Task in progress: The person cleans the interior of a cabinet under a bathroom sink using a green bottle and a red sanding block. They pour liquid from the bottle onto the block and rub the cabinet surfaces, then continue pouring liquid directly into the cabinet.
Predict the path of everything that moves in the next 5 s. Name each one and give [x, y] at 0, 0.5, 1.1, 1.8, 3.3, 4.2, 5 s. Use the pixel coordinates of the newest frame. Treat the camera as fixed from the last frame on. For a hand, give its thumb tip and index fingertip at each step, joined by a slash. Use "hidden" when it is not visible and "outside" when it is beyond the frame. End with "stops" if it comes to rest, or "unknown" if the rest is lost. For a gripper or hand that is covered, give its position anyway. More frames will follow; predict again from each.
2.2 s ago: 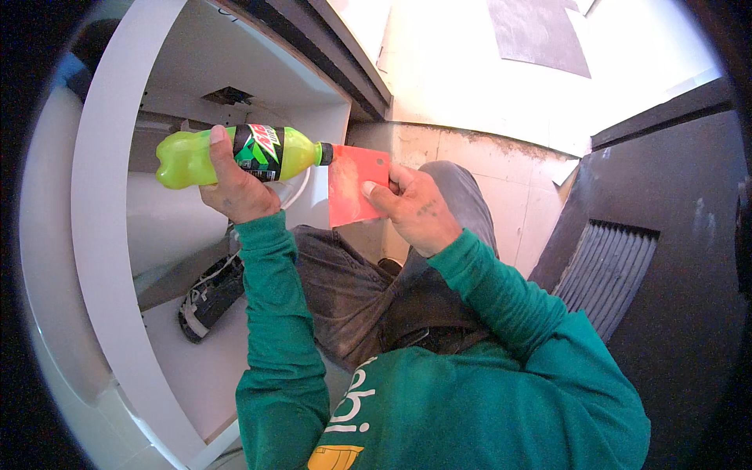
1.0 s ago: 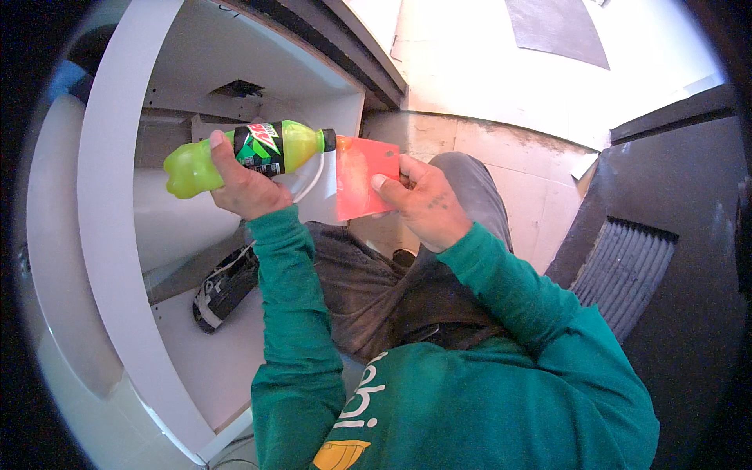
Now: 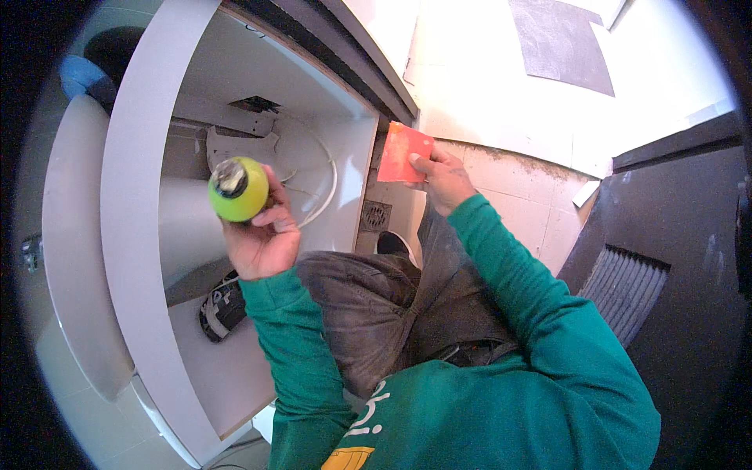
green Mountain Dew bottle: [239, 190] [249, 202] [254, 200] [253, 204] [256, 203] [257, 207] [257, 213]
flat red plastic scraper: [405, 154] [392, 137] [393, 133] [389, 137] [374, 111] [388, 126] [389, 127]
left hand: [221, 195]/[243, 169] [225, 205]/[244, 183] [222, 201]/[245, 181] [218, 202]/[249, 181] [223, 201]/[246, 183] stops
right hand: [414, 155]/[407, 147] [396, 136]/[395, 133] [397, 134]/[396, 128] [393, 135]/[391, 130] [382, 133]/[379, 114] [401, 145]/[396, 125] [397, 142]/[392, 126]

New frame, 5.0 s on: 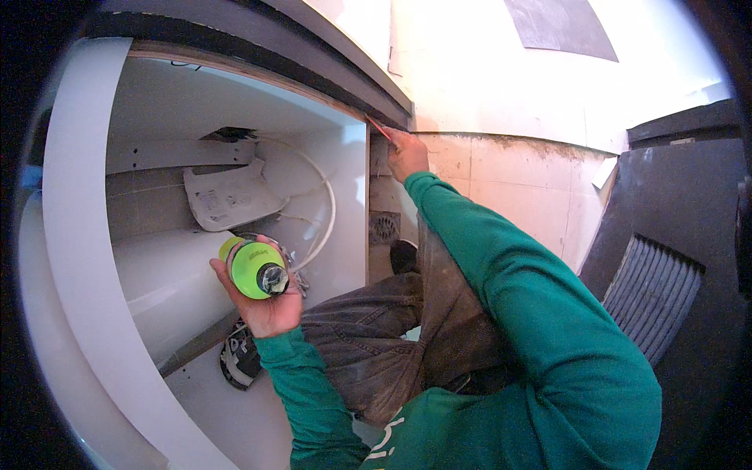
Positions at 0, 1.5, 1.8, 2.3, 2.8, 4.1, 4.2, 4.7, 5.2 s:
green Mountain Dew bottle: [253, 267] [259, 256] [256, 245] [256, 255] [255, 248] [261, 245] [260, 247] [259, 239] [258, 238]
flat red plastic scraper: [381, 129] [380, 131] [375, 175] [370, 169] [373, 190] [335, 106] [329, 109] [313, 105] [323, 116]
left hand: [215, 265]/[237, 242] [212, 253]/[236, 228] [212, 242]/[234, 218] [211, 251]/[231, 227] [210, 250]/[235, 229] [217, 238]/[239, 224] stops
right hand: [392, 144]/[384, 128] [394, 149]/[382, 131] [392, 187]/[381, 176] [380, 182]/[373, 169] [380, 192]/[378, 185] [354, 129]/[344, 104] [349, 136]/[337, 110] [335, 140]/[323, 109] [349, 134]/[335, 112]

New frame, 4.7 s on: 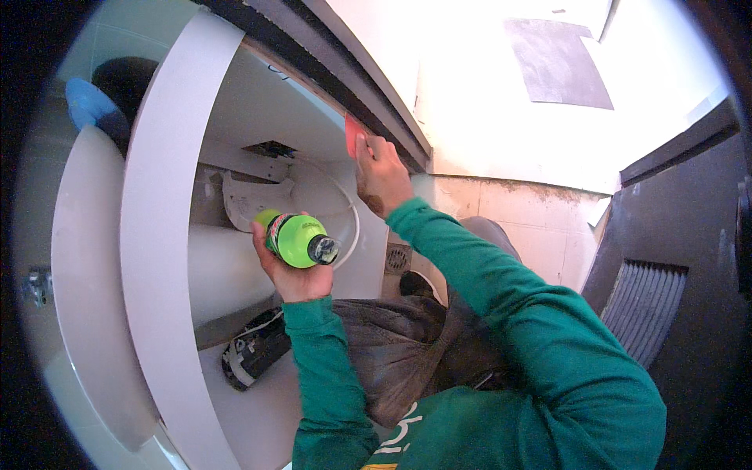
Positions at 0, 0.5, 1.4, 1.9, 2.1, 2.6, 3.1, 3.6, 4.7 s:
green Mountain Dew bottle: [294, 237] [294, 236] [294, 210] stops
flat red plastic scraper: [355, 135] [363, 145] [417, 210] [425, 215] [418, 224] [414, 227] [411, 230] [415, 238] [415, 238]
left hand: [256, 228]/[278, 218] [255, 225]/[278, 217] [251, 213]/[266, 201] [281, 200]/[269, 190] [284, 199]/[268, 189] [274, 196]/[261, 191] [274, 195]/[262, 189] [277, 194]/[265, 188] [277, 196]/[261, 196]
right hand: [369, 168]/[364, 139] [383, 163]/[373, 143] [427, 203]/[417, 205] [439, 210]/[422, 204] [430, 218]/[415, 215] [426, 221]/[413, 225] [421, 225]/[409, 230] [424, 233]/[411, 238] [430, 234]/[413, 232]

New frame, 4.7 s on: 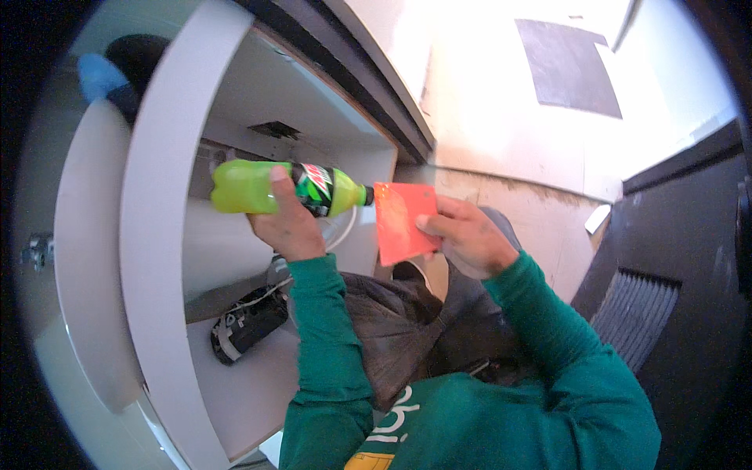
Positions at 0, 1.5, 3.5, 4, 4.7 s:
green Mountain Dew bottle: [293, 188] [300, 213] [303, 207] stops
flat red plastic scraper: [407, 222] [336, 66] [322, 50] [301, 58] [372, 117]
left hand: [275, 170]/[261, 170] [265, 197]/[285, 194] [263, 193]/[282, 187] stops
right hand: [422, 219]/[406, 216] [354, 89]/[350, 72] [343, 73]/[340, 55] [327, 88]/[316, 61] [382, 124]/[383, 119]

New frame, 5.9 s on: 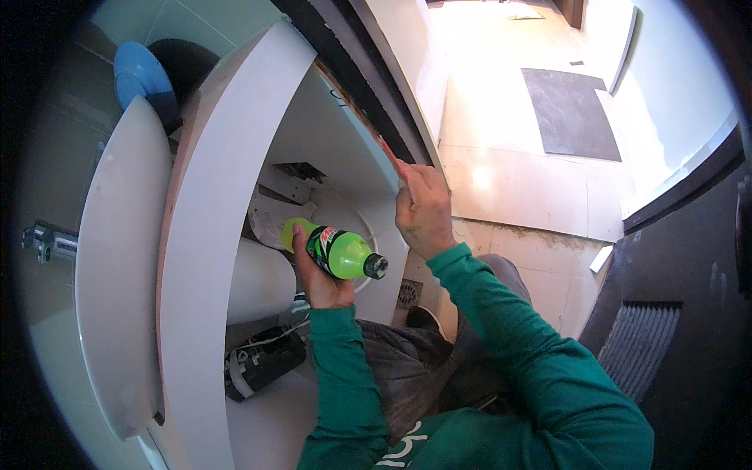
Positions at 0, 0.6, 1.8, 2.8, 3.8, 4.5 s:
flat red plastic scraper: [392, 159] [380, 132] [364, 130] [368, 88] [377, 129] [393, 123]
right hand: [408, 183]/[404, 161] [387, 136]/[395, 141] [377, 154]/[372, 125] [384, 100]/[385, 96] [399, 153]/[394, 136] [404, 148]/[400, 132]

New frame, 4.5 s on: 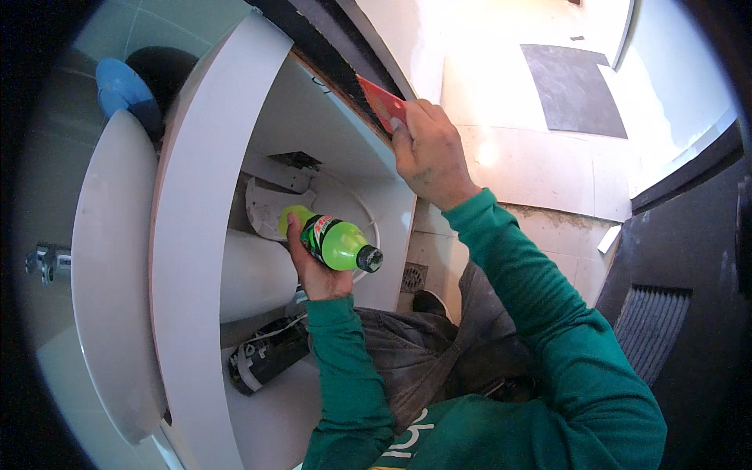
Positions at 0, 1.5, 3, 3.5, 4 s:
flat red plastic scraper: [383, 105] [376, 135] [425, 162] [403, 163] [433, 185]
right hand: [396, 131]/[391, 114] [387, 164]/[386, 129] [437, 171]/[428, 155] [422, 176]/[414, 162] [447, 200]/[440, 184]

